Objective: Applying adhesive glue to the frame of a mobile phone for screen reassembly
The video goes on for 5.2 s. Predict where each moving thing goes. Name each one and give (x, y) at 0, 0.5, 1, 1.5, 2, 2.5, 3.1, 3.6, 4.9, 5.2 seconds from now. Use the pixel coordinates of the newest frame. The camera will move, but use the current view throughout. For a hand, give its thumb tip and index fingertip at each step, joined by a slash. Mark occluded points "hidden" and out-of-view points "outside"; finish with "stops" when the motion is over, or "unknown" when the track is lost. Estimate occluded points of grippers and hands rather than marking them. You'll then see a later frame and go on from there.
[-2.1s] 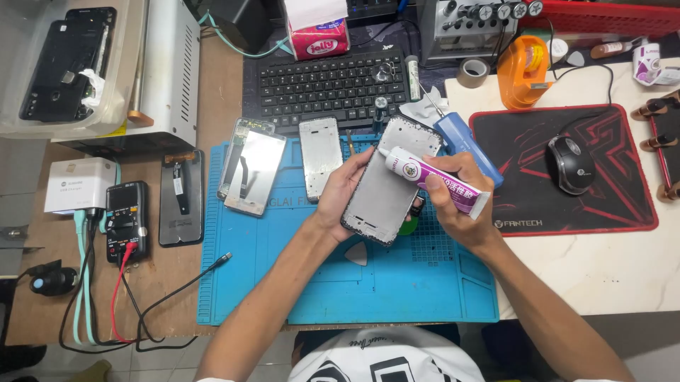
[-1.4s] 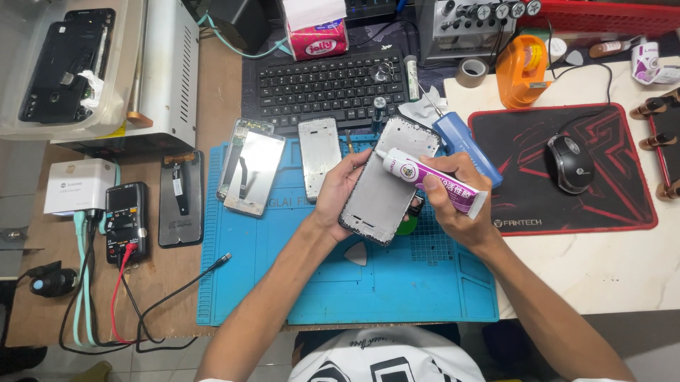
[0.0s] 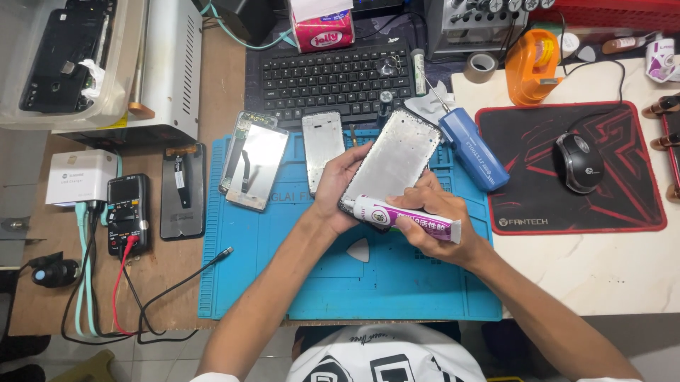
purple and white glue tube: (406, 219) (404, 221) (403, 219) (404, 217) (405, 214) (406, 212) (410, 208) (423, 195) (437, 183) (437, 183)
left hand: (373, 147)/(395, 156) (373, 149)/(394, 157) (374, 149)/(394, 156) (372, 148)/(393, 156) (371, 148)/(393, 156) (371, 148)/(393, 156) (371, 149)/(394, 158) (375, 147)/(400, 157) (380, 142)/(411, 157) (380, 142)/(413, 156)
right hand: (398, 220)/(393, 209) (395, 222)/(390, 210) (396, 220)/(391, 208) (396, 218)/(392, 205) (398, 215)/(394, 201) (400, 211)/(397, 199) (404, 205)/(403, 196) (422, 190)/(419, 181) (433, 175)/(431, 166) (434, 173)/(431, 164)

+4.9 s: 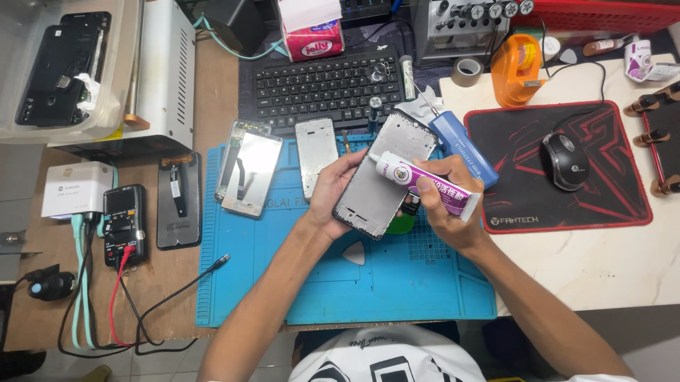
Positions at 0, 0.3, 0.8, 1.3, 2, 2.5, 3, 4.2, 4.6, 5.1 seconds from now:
silver phone frame with black rim: (385, 174) (384, 174) (384, 174) (385, 174) (374, 162) (372, 160) (377, 161) stops
purple and white glue tube: (427, 185) (427, 184) (427, 185) (427, 186) (433, 158) (407, 203) (402, 206) (405, 199) stops
left hand: (370, 146)/(401, 160) (370, 147)/(402, 160) (369, 148)/(399, 162) (371, 146)/(402, 161) (352, 137)/(393, 149) (352, 134)/(385, 144) (355, 138)/(383, 147) (357, 140)/(387, 150) stops
right hand: (423, 177)/(421, 168) (424, 176)/(421, 167) (424, 175)/(421, 167) (426, 178)/(424, 172) (432, 151)/(427, 142) (403, 202)/(395, 186) (395, 204)/(390, 193) (400, 193)/(394, 184) (398, 195)/(396, 186) (405, 188)/(404, 180)

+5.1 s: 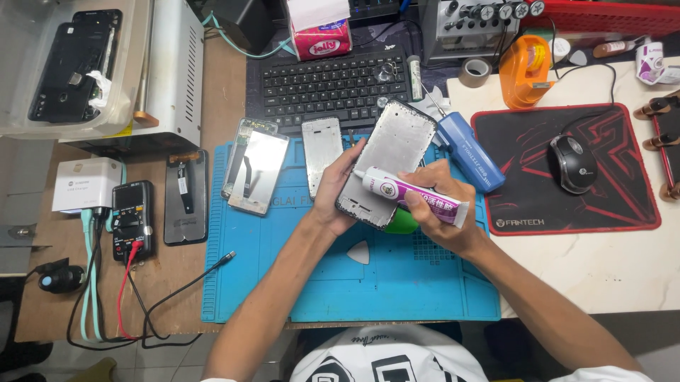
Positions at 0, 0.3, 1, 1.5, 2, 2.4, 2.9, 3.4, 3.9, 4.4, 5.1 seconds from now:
purple and white glue tube: (413, 196) (432, 179) (430, 179) (431, 179) (429, 179) (429, 180) (426, 182) (426, 183) (425, 184) stops
right hand: (412, 189)/(410, 181) (432, 172)/(427, 164) (431, 170)/(423, 163) (431, 171)/(423, 163) (430, 173)/(422, 165) (428, 173)/(422, 165) (425, 173)/(420, 165) (423, 174)/(418, 165) (426, 174)/(420, 166) (419, 180)/(415, 174) (420, 180)/(417, 175)

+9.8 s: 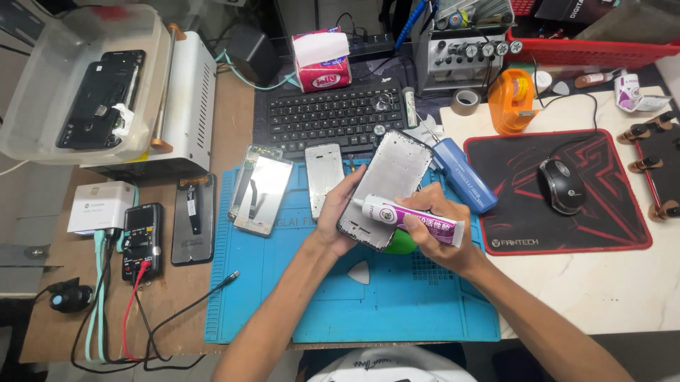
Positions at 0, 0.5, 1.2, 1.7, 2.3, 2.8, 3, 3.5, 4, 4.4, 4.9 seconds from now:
silver phone frame with black rim: (385, 190) (384, 191) (385, 190) (385, 191) (384, 191) (385, 190) (385, 190) (382, 201) (387, 208) stops
purple and white glue tube: (411, 220) (414, 220) (412, 218) (412, 218) (409, 222) (410, 221) (413, 217) (456, 192) stops
left hand: (367, 165)/(396, 176) (366, 166)/(395, 176) (366, 167)/(396, 178) (366, 166)/(394, 177) (366, 166)/(395, 176) (367, 166)/(395, 177) (366, 169)/(394, 178) (367, 176)/(408, 186) (374, 177)/(417, 192) (376, 184)/(414, 183) (380, 186)/(412, 183)
right hand: (408, 213)/(407, 206) (413, 212)/(407, 203) (409, 210)/(408, 203) (410, 211)/(407, 206) (405, 213)/(404, 208) (405, 212)/(403, 207) (409, 207)/(407, 200) (460, 182)/(454, 180) stops

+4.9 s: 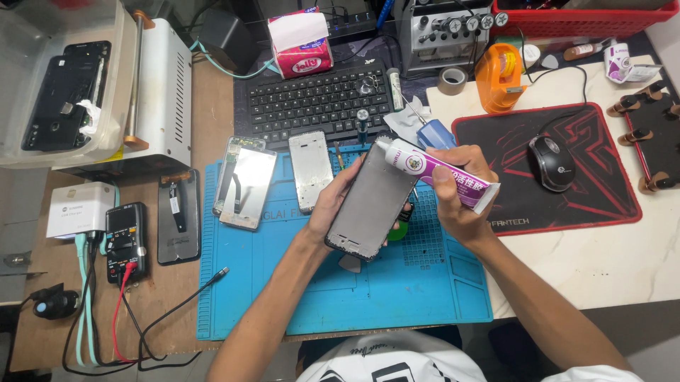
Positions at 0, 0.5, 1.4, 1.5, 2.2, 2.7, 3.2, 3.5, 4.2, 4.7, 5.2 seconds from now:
right hand: (446, 164)/(440, 159) (444, 165)/(438, 160) (441, 167)/(437, 162) (442, 164)/(438, 161) (439, 166)/(435, 164) (439, 167)/(434, 165) (436, 168)/(432, 167) (435, 170)/(431, 168) (432, 173)/(427, 169) stops

